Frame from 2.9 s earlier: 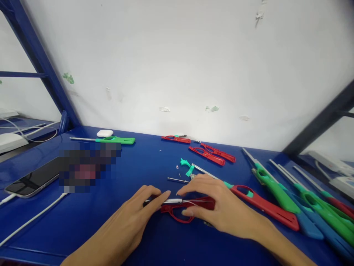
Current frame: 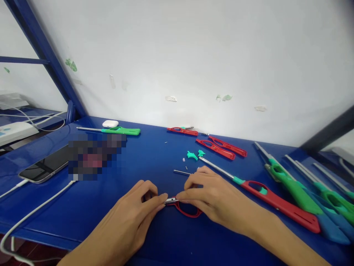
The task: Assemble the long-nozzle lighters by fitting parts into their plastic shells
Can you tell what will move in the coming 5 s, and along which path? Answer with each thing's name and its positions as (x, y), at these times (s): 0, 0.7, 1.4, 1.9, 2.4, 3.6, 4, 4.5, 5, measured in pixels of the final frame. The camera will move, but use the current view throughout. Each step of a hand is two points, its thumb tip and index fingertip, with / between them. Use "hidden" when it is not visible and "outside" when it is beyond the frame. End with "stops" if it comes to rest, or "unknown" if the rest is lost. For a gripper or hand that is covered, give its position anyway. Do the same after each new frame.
red lighter shell half: (189, 210) (196, 203) (195, 200) (198, 201) stops
metal nozzle tube with wires: (169, 200) (164, 196) stops
left hand: (156, 202)/(170, 203) (156, 194)/(166, 193) (157, 194)/(167, 192) (157, 194)/(168, 192) (156, 196)/(169, 184) (152, 197)/(170, 187) (155, 198)/(170, 186) (157, 197)/(169, 186) (157, 197)/(170, 186)
right hand: (185, 197)/(174, 202) (191, 192)/(189, 193) (190, 186)/(192, 195) (197, 169)/(195, 172) (189, 152)/(187, 143) (188, 160)/(186, 153) (189, 160)/(188, 154) (195, 164)/(199, 162) (187, 164)/(186, 157)

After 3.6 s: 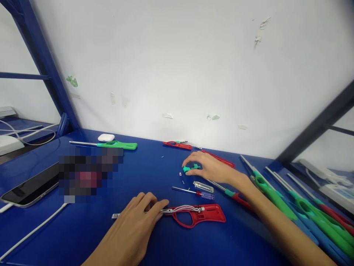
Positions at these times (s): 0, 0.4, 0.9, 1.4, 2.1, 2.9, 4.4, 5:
red lighter shell half: (196, 214) (196, 214) (196, 214) (196, 214) (208, 208) (197, 219) (194, 219) (194, 223)
metal nozzle tube with wires: (165, 211) (164, 210) (164, 211) (165, 211) (128, 215) (150, 202) (140, 198) (136, 204)
green plastic trigger: (186, 169) (187, 169) (186, 170) (185, 172) (186, 210) (187, 216) hidden hidden
left hand: (152, 214)/(169, 202) (155, 215)/(169, 201) (157, 213)/(169, 201) (158, 213)/(170, 201) (158, 217)/(179, 210) (175, 218)/(188, 216) (159, 203)/(165, 195) (158, 206)/(171, 204)
right hand: (185, 173)/(183, 167) (187, 174)/(185, 167) (192, 178)/(196, 175) (185, 177)/(183, 170) (190, 212)/(182, 191) (211, 208)/(198, 210) (210, 219)/(200, 223) (210, 224)/(203, 224)

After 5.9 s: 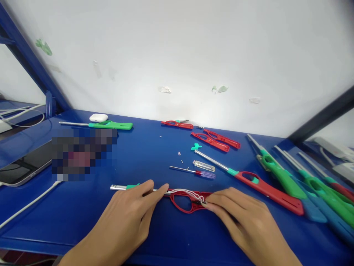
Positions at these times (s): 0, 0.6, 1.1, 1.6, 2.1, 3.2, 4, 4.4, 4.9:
red lighter shell half: (193, 202) (194, 200) (194, 201) (197, 202) (197, 200) (199, 201) (202, 197) (202, 197) (200, 201)
metal nozzle tube with wires: (135, 188) (136, 182) (139, 184) (144, 184) (145, 183) (149, 184) (143, 192) (142, 191) (144, 189)
green plastic trigger: hidden hidden (161, 192) (183, 200) (182, 203) (190, 202) (193, 212) (192, 209) (194, 203)
left hand: (152, 192)/(169, 184) (152, 200)/(163, 177) (168, 192)/(173, 169) (182, 196)/(196, 198) (186, 203)/(187, 206) (179, 197)/(191, 199) (183, 200)/(190, 209) (180, 199)/(191, 203) (173, 194)/(193, 193)
right hand: (211, 202)/(206, 203) (210, 203)/(205, 204) (212, 203)/(205, 204) (212, 202)/(205, 204) (213, 202)/(205, 204) (212, 202)/(207, 206) (211, 207)/(210, 216) (209, 205)/(209, 213) (210, 204)/(205, 208)

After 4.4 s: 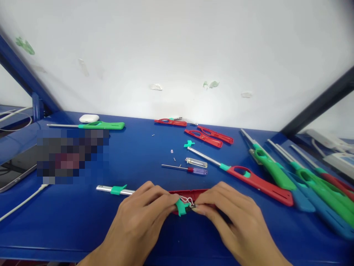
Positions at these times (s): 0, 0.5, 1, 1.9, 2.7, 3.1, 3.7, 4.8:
red lighter shell half: (191, 195) (190, 199) (191, 201) (191, 199) (182, 199) (192, 198) stops
metal nozzle tube with wires: (130, 192) (132, 190) (133, 188) (132, 189) (131, 188) (133, 184) (134, 185) (130, 186)
green plastic trigger: (181, 207) (184, 201) (184, 199) (182, 201) (179, 206) (181, 201) (182, 201) (178, 200)
left hand: (170, 198)/(181, 201) (163, 193)/(183, 191) (166, 191)/(183, 193) (160, 195)/(180, 194) (154, 200)/(177, 200) (158, 200)/(178, 198) (172, 203)/(180, 204) (169, 197)/(178, 198)
right hand: (197, 202)/(198, 211) (200, 201)/(195, 205) (203, 200)/(196, 203) (200, 200)/(192, 201) (197, 194)/(186, 206) (203, 184)/(190, 187) (202, 201)/(195, 208) (209, 216)/(189, 204)

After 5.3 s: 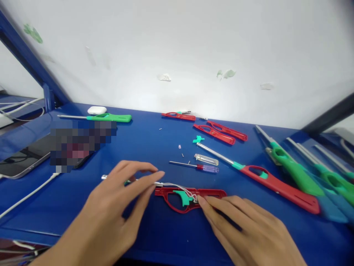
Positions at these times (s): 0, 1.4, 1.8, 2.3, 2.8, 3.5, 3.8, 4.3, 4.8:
red lighter shell half: (194, 198) (193, 200) (194, 199) (196, 202) (196, 202) (194, 206) (194, 206) (189, 206) (189, 206)
metal nozzle tube with wires: (133, 182) (135, 192) (144, 190) (112, 192) stops
left hand: (153, 186)/(165, 177) (139, 199)/(152, 190) (153, 189)/(166, 182) (162, 189)/(177, 196) (161, 190)/(177, 198) (159, 190)/(178, 198) (159, 191)/(175, 201) (160, 189)/(173, 201) (160, 189)/(171, 201)
right hand: (224, 222)/(198, 207) (223, 219)/(198, 206) (224, 216)/(199, 206) (212, 198)/(194, 185) (195, 186)/(189, 197) (203, 196)/(186, 200) (207, 202)/(189, 202) (192, 202)/(180, 195) (193, 204)/(179, 190)

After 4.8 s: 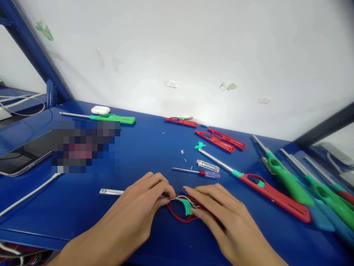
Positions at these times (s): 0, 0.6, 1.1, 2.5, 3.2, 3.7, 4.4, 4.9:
red lighter shell half: (193, 210) (193, 212) (194, 206) (196, 201) stops
metal nozzle tube with wires: (119, 193) (121, 192) (121, 191) (117, 188) (119, 187) (121, 188) (107, 187) (107, 187)
clear lighter fuel tank: (208, 166) (208, 166) (208, 166) (208, 166) (208, 166) (206, 165) (203, 153) (202, 152)
left hand: (164, 192)/(175, 204) (164, 192)/(175, 205) (155, 197)/(177, 207) (149, 190)/(173, 192) (158, 192)/(173, 191) (160, 192)/(174, 194) (168, 167)/(175, 167) (184, 150)/(184, 140)
right hand: (196, 209)/(183, 194) (198, 210)/(178, 202) (195, 217)/(183, 196) (194, 151)/(193, 144) (205, 147)/(202, 150) (199, 166)/(202, 166) (198, 161)/(199, 155) (197, 158)/(197, 148)

